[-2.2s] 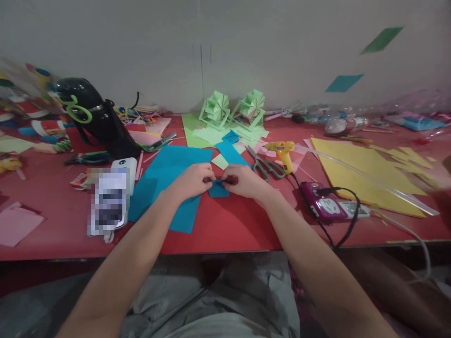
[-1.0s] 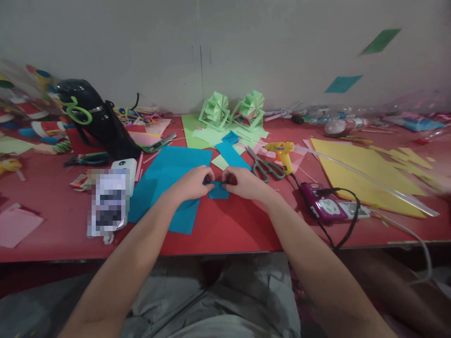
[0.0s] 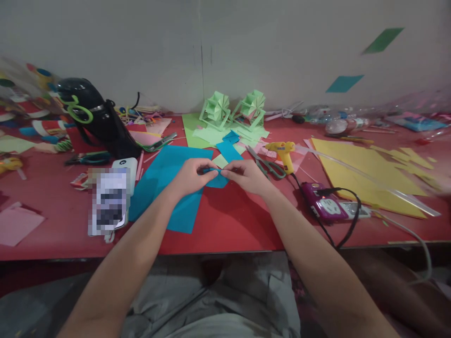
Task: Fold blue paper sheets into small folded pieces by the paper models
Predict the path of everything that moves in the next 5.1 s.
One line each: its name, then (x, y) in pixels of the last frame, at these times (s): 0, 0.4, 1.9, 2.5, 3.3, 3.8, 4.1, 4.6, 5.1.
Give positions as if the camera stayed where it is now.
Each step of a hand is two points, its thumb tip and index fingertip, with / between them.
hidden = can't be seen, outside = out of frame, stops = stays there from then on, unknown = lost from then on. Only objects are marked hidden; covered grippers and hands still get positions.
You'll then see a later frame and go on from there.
small folded blue paper piece: (218, 178) (217, 181) (217, 174) (219, 169) (225, 169) (223, 168) (225, 166) (227, 166) (225, 171)
left hand: (219, 172)/(219, 173) (219, 173)/(218, 177) (216, 166)/(214, 169) (216, 162)/(213, 165) (228, 170)/(224, 168) (218, 173)/(223, 157) (224, 174)/(230, 161) (222, 179)/(232, 156) (216, 169)/(225, 163)
right hand: (220, 172)/(223, 177) (220, 175)/(224, 179) (221, 170)/(222, 171) (221, 168)/(223, 172) (221, 164)/(231, 173) (221, 168)/(232, 175) (229, 169)/(233, 172) (231, 164)/(228, 158) (225, 164)/(227, 162)

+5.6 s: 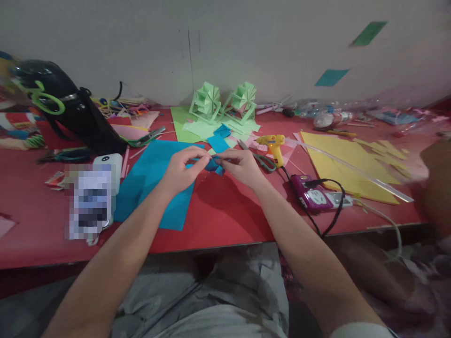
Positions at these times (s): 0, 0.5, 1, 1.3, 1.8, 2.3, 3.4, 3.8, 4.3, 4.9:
small folded blue paper piece: (214, 165) (214, 174) (212, 174) (213, 175) (215, 173) (218, 166) (209, 161) stops
left hand: (209, 158)/(211, 162) (214, 168)/(209, 169) (211, 168)/(209, 170) (209, 169)/(206, 174) (211, 171)/(208, 176) (215, 167)/(210, 161) (208, 157)/(208, 158) (211, 160)/(210, 163) (209, 161)/(207, 162) (204, 157)/(204, 160)
right hand: (217, 161)/(212, 161) (212, 168)/(211, 168) (212, 164)/(209, 167) (211, 165)/(210, 170) (212, 163)/(212, 168) (218, 152)/(217, 159) (212, 160)/(215, 163) (212, 161)/(212, 163) (213, 160)/(216, 164) (214, 160)/(216, 164)

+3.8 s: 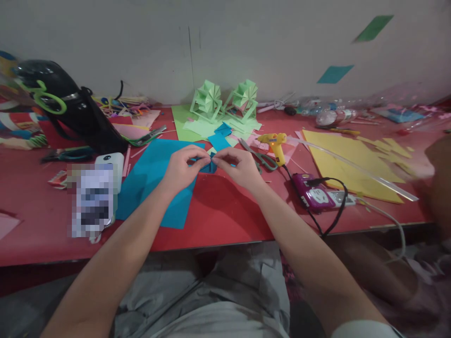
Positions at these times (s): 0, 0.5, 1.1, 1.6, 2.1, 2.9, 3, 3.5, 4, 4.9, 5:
left hand: (212, 159)/(211, 162) (210, 159)/(208, 161) (205, 156)/(205, 159) (209, 158)/(205, 152) (211, 160)/(210, 157) (211, 159)/(210, 160) (209, 155)/(206, 151) (207, 156)/(207, 146) (208, 158)/(211, 146) (210, 157)/(212, 156) (210, 158)/(211, 157)
right hand: (213, 160)/(213, 162) (214, 159)/(217, 163) (215, 159)/(217, 162) (216, 159)/(219, 162) (215, 159)/(219, 153) (214, 159)/(215, 159) (216, 155)/(218, 156) (213, 158)/(220, 157) (213, 158)/(215, 158) (213, 160)/(215, 162) (213, 161)/(215, 163)

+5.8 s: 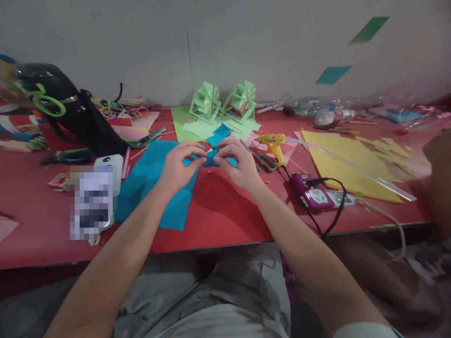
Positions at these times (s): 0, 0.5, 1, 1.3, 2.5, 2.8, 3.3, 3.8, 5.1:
small folded blue paper piece: (211, 158) (211, 157) (210, 157) (209, 158) (213, 170) (214, 178) (214, 178) (216, 166) (209, 166)
left hand: (206, 159)/(207, 157) (206, 159)/(206, 158) (204, 156)/(203, 157) (209, 155)/(207, 156) (210, 165)/(209, 167) (211, 169)/(211, 171) (210, 170)/(208, 173) (212, 164)/(208, 161) (211, 159)/(203, 163)
right hand: (216, 158)/(217, 160) (215, 158)/(217, 161) (215, 158)/(217, 161) (214, 161)/(214, 164) (213, 163)/(213, 166) (210, 163)/(212, 170) (211, 163)/(213, 170) (218, 153)/(218, 160) (211, 162)/(210, 164)

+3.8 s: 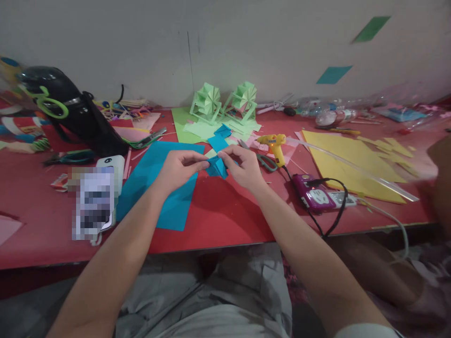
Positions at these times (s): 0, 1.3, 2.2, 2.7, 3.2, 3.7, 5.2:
small folded blue paper piece: (216, 167) (210, 167) (209, 163) (210, 169) (207, 168) (208, 167) (238, 132)
left hand: (213, 165)/(209, 162) (212, 160)/(204, 163) (210, 162)/(206, 156) (213, 162)/(204, 172) (212, 162)/(206, 166) (211, 160)/(204, 163) (202, 169)/(194, 157)
right hand: (219, 154)/(218, 161) (212, 163)/(211, 164) (214, 157)/(216, 165) (211, 160)/(220, 170) (209, 167)/(219, 179) (207, 167)/(219, 176) (217, 149)/(214, 158)

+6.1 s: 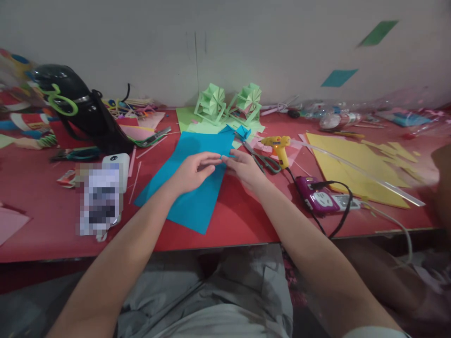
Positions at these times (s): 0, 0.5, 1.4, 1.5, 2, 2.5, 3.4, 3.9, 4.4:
large blue paper sheet: (192, 178) (214, 160) (220, 136) (210, 147) (202, 148) (206, 150) (198, 154) (217, 176) (222, 178)
left hand: (218, 167)/(224, 158) (195, 151)/(190, 145) (159, 123)/(192, 130) (167, 123)/(196, 129) (191, 145)/(186, 136) (178, 140)/(184, 140) (188, 146)/(185, 142) (214, 156)/(210, 153) (204, 148)/(201, 149)
right hand: (219, 156)/(223, 154) (243, 142)/(245, 141) (241, 145)/(235, 140) (233, 157)/(223, 143) (228, 158)/(228, 137) (236, 159)/(226, 143) (225, 173)/(215, 144) (222, 158)/(222, 149) (222, 161)/(226, 151)

